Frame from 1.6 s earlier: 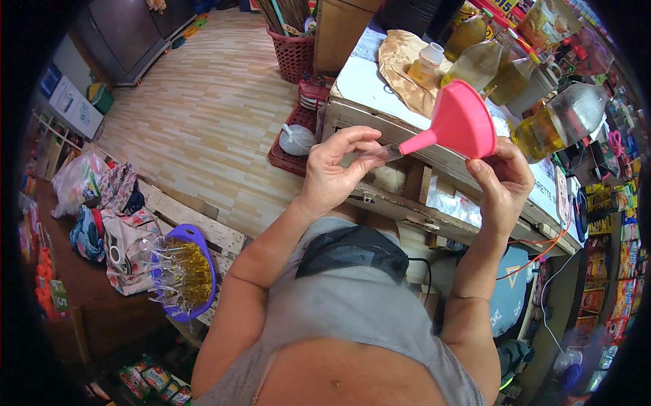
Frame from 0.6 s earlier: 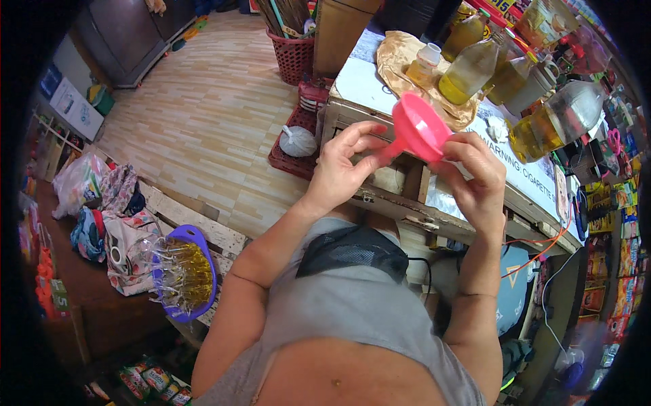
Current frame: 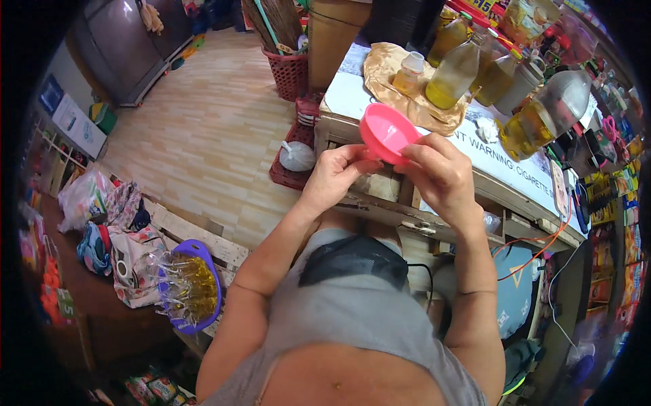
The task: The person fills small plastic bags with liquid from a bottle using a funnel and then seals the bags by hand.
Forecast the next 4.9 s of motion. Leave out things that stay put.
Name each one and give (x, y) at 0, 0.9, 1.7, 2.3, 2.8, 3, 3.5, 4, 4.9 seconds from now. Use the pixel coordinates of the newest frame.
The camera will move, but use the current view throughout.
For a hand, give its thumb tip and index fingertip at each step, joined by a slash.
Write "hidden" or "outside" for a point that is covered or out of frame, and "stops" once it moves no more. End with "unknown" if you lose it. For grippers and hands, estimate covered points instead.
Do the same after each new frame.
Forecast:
pink plastic funnel: (389, 135) (369, 125) (401, 124) (402, 127) (399, 134) (397, 135) (393, 136) (393, 135) (387, 129)
narrow clear plastic bag: (362, 173) (353, 172) (374, 179) (374, 184) (373, 187) (371, 188) (369, 189) (370, 188) (367, 184)
small clear measuring bottle: (408, 75) (409, 70) (431, 97) (440, 97) (442, 90) (435, 90) (425, 92) (422, 90) (428, 102)
left hand: (371, 163)/(377, 153) (359, 152)/(361, 141) (389, 153)/(392, 138) (393, 156)/(396, 140) (389, 163)/(391, 145) (387, 164)/(390, 149) stops
right hand: (402, 170)/(407, 154) (396, 77)/(421, 51) (433, 104)/(433, 80) (444, 102)/(437, 81) (445, 103)/(432, 83) (443, 105)/(420, 86) (429, 109)/(401, 89) (429, 103)/(408, 88) (427, 115)/(429, 84)

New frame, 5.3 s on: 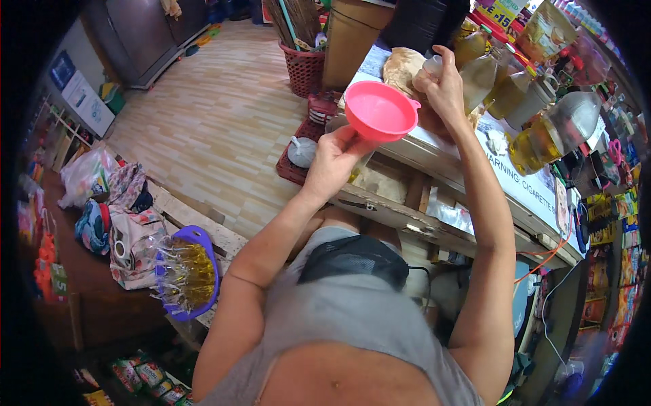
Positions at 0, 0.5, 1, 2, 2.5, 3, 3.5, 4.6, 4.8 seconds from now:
pink plastic funnel: (380, 112) (386, 108) (404, 110) (460, 40) (457, 41) (443, 50) stops
narrow clear plastic bag: (358, 167) (364, 168) (378, 173) (375, 167) (378, 168) (376, 168) (388, 167) (408, 163) (412, 162)
left hand: (374, 142)/(378, 129) (380, 137)/(385, 132) (397, 140)/(401, 139) (395, 137)/(397, 135) (390, 151)/(394, 139) (400, 142)/(398, 129) (410, 144)/(409, 127) (428, 134)/(425, 150) (425, 141)/(418, 156)
right hand: (423, 76)/(437, 50) (430, 94)/(438, 69) (421, 136)/(427, 123) (466, 58)/(474, 57) (460, 57)/(470, 56) (450, 66)/(459, 57) (421, 119)/(438, 103) (445, 100)/(453, 105) (458, 95)/(466, 102)

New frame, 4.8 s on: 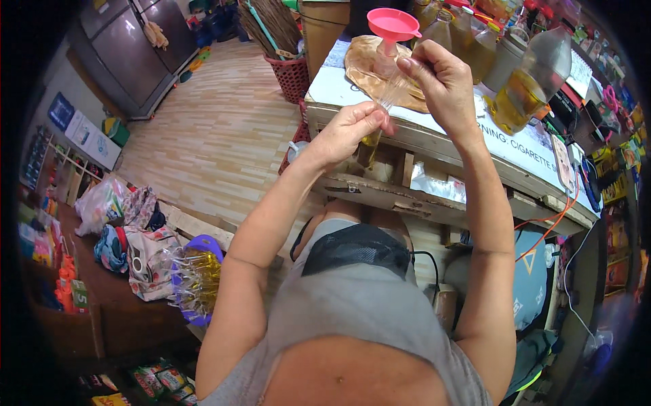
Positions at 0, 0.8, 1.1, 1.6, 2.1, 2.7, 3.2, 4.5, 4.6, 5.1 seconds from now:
narrow clear plastic bag: (373, 135) (374, 133) (371, 138) (375, 149) (370, 141) (369, 136) (381, 135) (387, 120) (389, 124) (391, 172)
left hand: (384, 113)/(383, 130) (388, 94)/(397, 108) (387, 112)/(388, 131) (389, 137)/(387, 136) (380, 128)/(384, 117) (390, 96)/(400, 103) (395, 115)/(396, 131) (381, 83)/(387, 104) (384, 84)/(389, 106) (406, 125)/(400, 151)
right hand: (400, 61)/(413, 65) (380, 74)/(390, 81) (416, 58)/(424, 68) (401, 76)/(412, 81) (396, 77)/(403, 78) (381, 81)/(390, 89) (425, 60)/(436, 74) (374, 145)/(395, 116) (375, 148)/(391, 122) (392, 186)/(369, 165)

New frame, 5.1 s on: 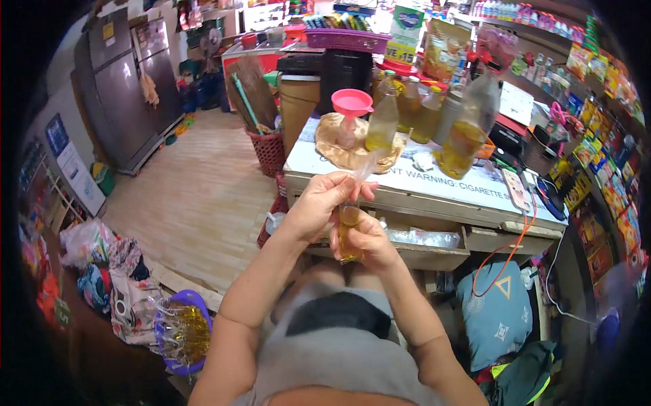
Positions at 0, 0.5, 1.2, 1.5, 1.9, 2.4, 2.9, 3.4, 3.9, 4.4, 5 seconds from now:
narrow clear plastic bag: (350, 218) (360, 203) (346, 213) (347, 198) (358, 180) (331, 190) (311, 196) (316, 196) (326, 203) (315, 213) (337, 234)
crumpled white tissue: (423, 160) (423, 160) (414, 156) (406, 173) stops
left hand: (357, 180)/(355, 201) (355, 166)/(353, 189) (348, 176)/(344, 195) (339, 160)/(343, 178) (341, 147)/(350, 161) (333, 157)/(332, 171) (307, 157)/(306, 172) (311, 162)/(310, 176) (323, 162)/(321, 178) (326, 169)/(326, 187) (361, 216)/(358, 223)
right hand: (352, 229)/(333, 217) (397, 202)/(397, 201) (412, 152)/(415, 155) (409, 159)/(411, 146) (355, 204)/(367, 176) (334, 211)/(333, 192) (315, 214)/(320, 197) (315, 218)/(321, 201) (329, 217)/(327, 204) (338, 226)/(338, 199) (387, 205)/(387, 217)

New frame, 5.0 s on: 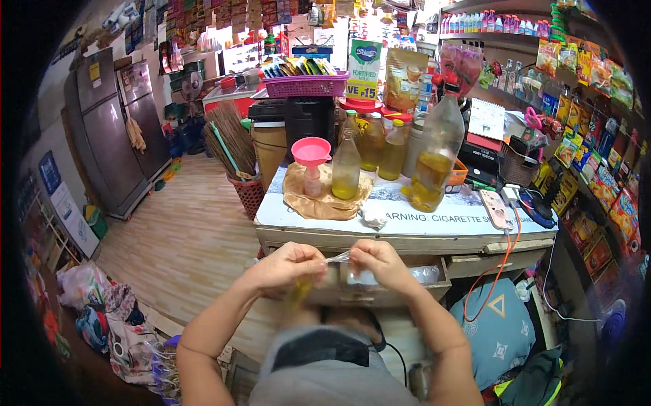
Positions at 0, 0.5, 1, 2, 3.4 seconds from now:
narrow clear plastic bag: (304, 284) (388, 286) (339, 275) (348, 266) (342, 263)
left hand: (325, 266)/(324, 273) (356, 268)/(358, 264) (343, 256)/(345, 252) (345, 254)/(343, 252) (341, 242)/(339, 243)
right hand: (351, 252)/(353, 263) (355, 268)/(348, 281) (351, 257)/(350, 258) (353, 257)/(355, 255) (352, 252)/(353, 250)

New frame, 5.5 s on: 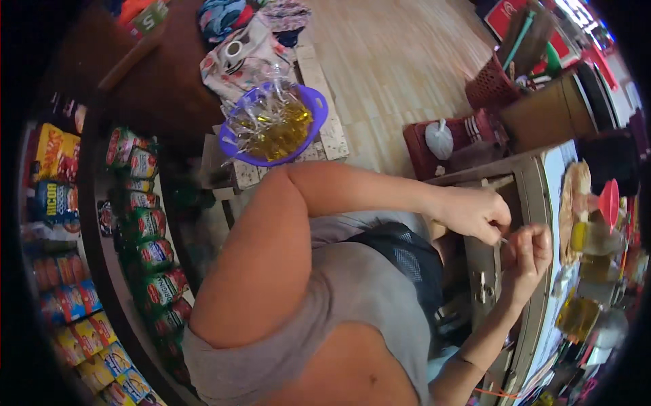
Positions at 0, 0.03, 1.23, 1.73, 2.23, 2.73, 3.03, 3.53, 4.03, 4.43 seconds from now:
narrow clear plastic bag: (503, 239) (499, 231) (247, 118) (255, 106) hidden hidden hidden hidden hidden hidden
uncapped clear bottle of oil: (596, 240) (596, 240) (596, 240) (596, 240) (596, 240) (596, 240) (596, 240) (598, 232) (612, 236) (616, 241)
left hand: (496, 245)/(497, 243) (488, 235)/(490, 232) (236, 102)/(240, 104) (250, 87)/(253, 90) (261, 82)/(255, 80) (348, 43)/(354, 14) (505, 116)/(524, 93) (603, 187)/(612, 179) (604, 191)/(605, 181) (605, 193)/(603, 180)
right hand: (529, 234)/(527, 239) (522, 221)/(520, 227) (449, 199)/(450, 188) (447, 214)/(450, 205) (448, 218)/(452, 213) (554, 267)/(563, 261) (578, 262)/(596, 263) (590, 221)/(616, 232) (600, 249)/(621, 228) (608, 258)/(624, 231)

